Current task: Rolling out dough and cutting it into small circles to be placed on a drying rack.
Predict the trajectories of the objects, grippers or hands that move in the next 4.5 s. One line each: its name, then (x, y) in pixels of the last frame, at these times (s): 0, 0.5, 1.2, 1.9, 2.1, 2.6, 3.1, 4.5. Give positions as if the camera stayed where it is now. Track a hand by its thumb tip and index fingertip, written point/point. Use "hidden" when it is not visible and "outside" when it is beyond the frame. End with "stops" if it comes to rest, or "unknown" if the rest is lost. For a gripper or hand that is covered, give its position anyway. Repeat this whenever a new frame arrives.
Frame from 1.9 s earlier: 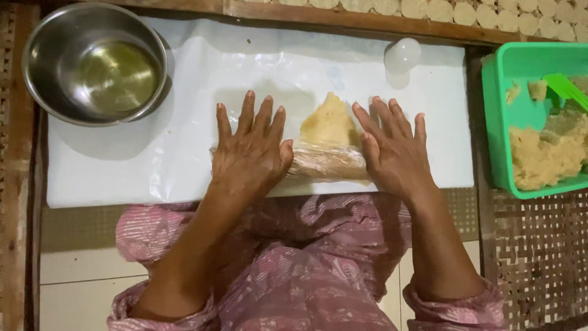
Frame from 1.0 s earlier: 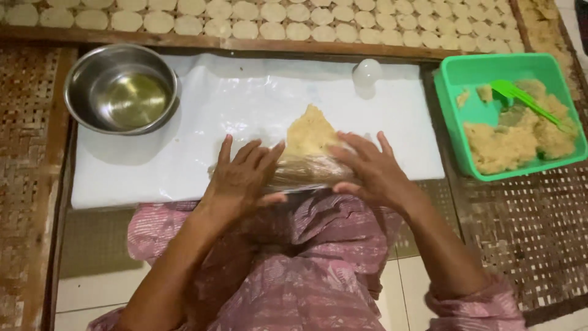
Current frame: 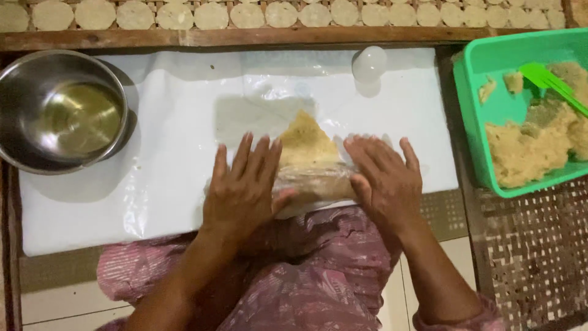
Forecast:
plastic-wrapped wooden rolling pin: (308, 182) (305, 157) (302, 176) (296, 129) (293, 129) (291, 148) (289, 182) (300, 144)
left hand: (294, 193)/(275, 142) (274, 115)/(264, 75) (268, 169)/(258, 143) (269, 103)/(261, 62) (263, 108)/(250, 71) (257, 138)/(240, 103) (263, 195)/(241, 147) (257, 129)/(261, 78)
right hand: (349, 173)/(347, 142) (348, 122)/(344, 95) (339, 197)/(337, 156) (344, 116)/(333, 98) (342, 117)/(332, 100) (338, 134)/(327, 116) (325, 199)/(331, 154) (347, 110)/(337, 104)

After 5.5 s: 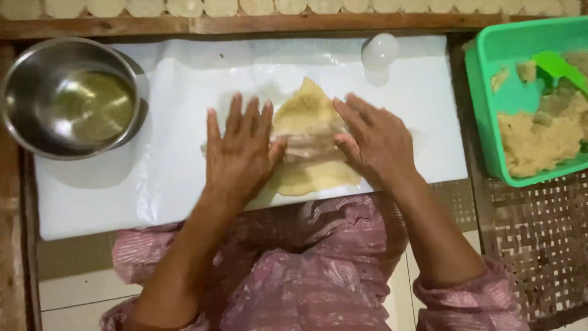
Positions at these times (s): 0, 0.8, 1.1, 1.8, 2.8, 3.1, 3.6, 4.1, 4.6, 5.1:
plastic-wrapped wooden rolling pin: (305, 147) (311, 182) (313, 190) (327, 149) (310, 109) (310, 103) (309, 108) (309, 122) (308, 134) (316, 150)
left hand: (282, 139)/(268, 100) (279, 201)/(274, 167) (279, 210)/(275, 176) (283, 172)/(282, 129) (291, 141)/(275, 104) (291, 110)/(270, 93) (282, 106)/(270, 79) (284, 129)/(273, 94) (282, 148)/(274, 110) (279, 165)/(281, 124)
right hand: (335, 135)/(338, 102) (350, 189)/(351, 157) (350, 202)/(354, 169) (369, 175)/(365, 126) (344, 134)/(346, 92) (345, 73)/(341, 75) (352, 78)/(335, 61) (359, 99)/(346, 77) (365, 115)/(358, 86) (357, 166)/(357, 118)

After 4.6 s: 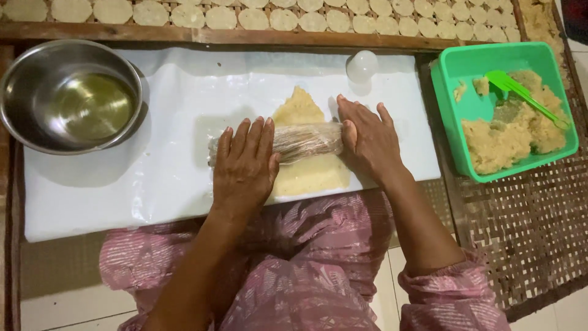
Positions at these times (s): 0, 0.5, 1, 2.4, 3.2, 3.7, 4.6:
plastic-wrapped wooden rolling pin: (299, 143) (306, 158) (313, 189) (301, 126) (301, 135) (303, 155) (291, 110)
left hand: (275, 156)/(267, 120) (272, 173)/(273, 134) (288, 205)/(282, 164) (276, 156)/(272, 113) (287, 162)/(271, 122) (282, 187)/(278, 153) (261, 115)/(263, 73)
right hand: (349, 124)/(342, 99) (345, 172)/(342, 128) (349, 196)/(352, 162) (338, 91)/(330, 78) (345, 103)/(333, 83) (353, 138)/(352, 110) (331, 128)/(332, 93)

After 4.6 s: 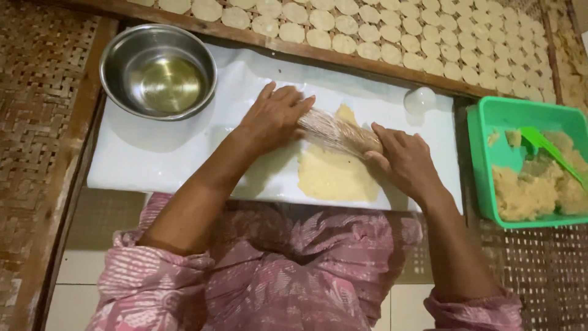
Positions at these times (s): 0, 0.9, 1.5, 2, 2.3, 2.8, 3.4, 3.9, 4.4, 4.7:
plastic-wrapped wooden rolling pin: (334, 133) (324, 156) (319, 195) (319, 164) (321, 148) (321, 164) (321, 185) (325, 199) (345, 147) (345, 154)
left hand: (306, 133)/(316, 96) (296, 176)/(298, 132) (304, 204)/(292, 161) (295, 142)/(293, 106) (283, 113)/(292, 73) (296, 148)/(287, 113) (296, 187)/(286, 152) (301, 215)/(293, 175) (310, 169)/(316, 126) (324, 153)/(315, 119)
right hand: (369, 156)/(375, 124) (349, 184)/(351, 140) (347, 196)/(345, 168) (352, 141)/(342, 119) (353, 115)/(346, 94) (349, 150)/(345, 124) (353, 179)/(352, 154) (348, 211)/(364, 179) (376, 176)/(374, 133) (383, 140)/(374, 131)

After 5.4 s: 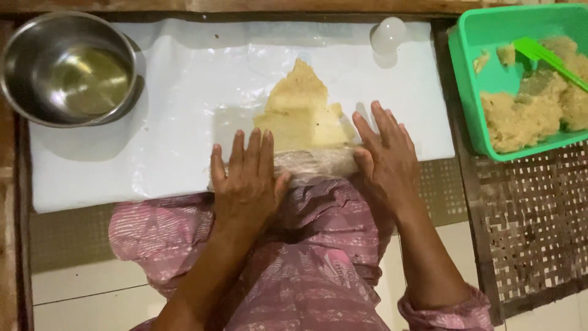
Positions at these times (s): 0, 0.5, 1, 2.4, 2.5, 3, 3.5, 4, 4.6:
plastic-wrapped wooden rolling pin: (311, 165) (305, 166) (302, 106) (308, 122) (308, 125) (314, 142) (316, 158) (307, 74) (294, 84)
left hand: (289, 173)/(265, 134) (270, 182)/(267, 134) (288, 94)/(263, 37) (286, 117)/(265, 83) (287, 122)/(266, 88) (292, 153)/(274, 114) (280, 177)/(278, 136) (262, 70)/(275, 37) (255, 80)/(265, 48)
right hand: (355, 147)/(357, 115) (345, 180)/(341, 140) (335, 85)/(335, 51) (354, 97)/(342, 68) (358, 100)/(347, 73) (364, 122)/(360, 95) (361, 154)/(372, 117) (346, 100)/(343, 60) (329, 110)/(329, 68)

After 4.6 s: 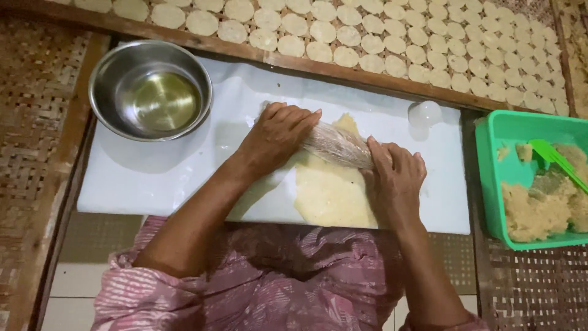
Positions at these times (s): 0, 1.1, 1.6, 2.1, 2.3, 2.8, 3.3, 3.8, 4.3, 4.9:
plastic-wrapped wooden rolling pin: (336, 146) (330, 164) (327, 176) (325, 201) (330, 174) (330, 140) (334, 148) (336, 170) (338, 165) (343, 145)
left hand: (301, 136)/(317, 112) (318, 144)/(305, 113) (309, 175)/(298, 142) (301, 223)/(298, 182) (307, 194)/(300, 157) (310, 159)/(301, 123) (310, 172)/(311, 135) (304, 196)/(314, 169) (302, 168)/(318, 144) (330, 129)/(327, 87)
right hand: (363, 174)/(372, 140) (371, 156)/(369, 134) (371, 177)/(368, 150) (363, 215)/(371, 185) (371, 154)/(364, 135) (373, 106)/(361, 93) (384, 131)/(377, 110) (381, 178)/(397, 150) (372, 196)/(377, 158) (392, 129)/(386, 112)

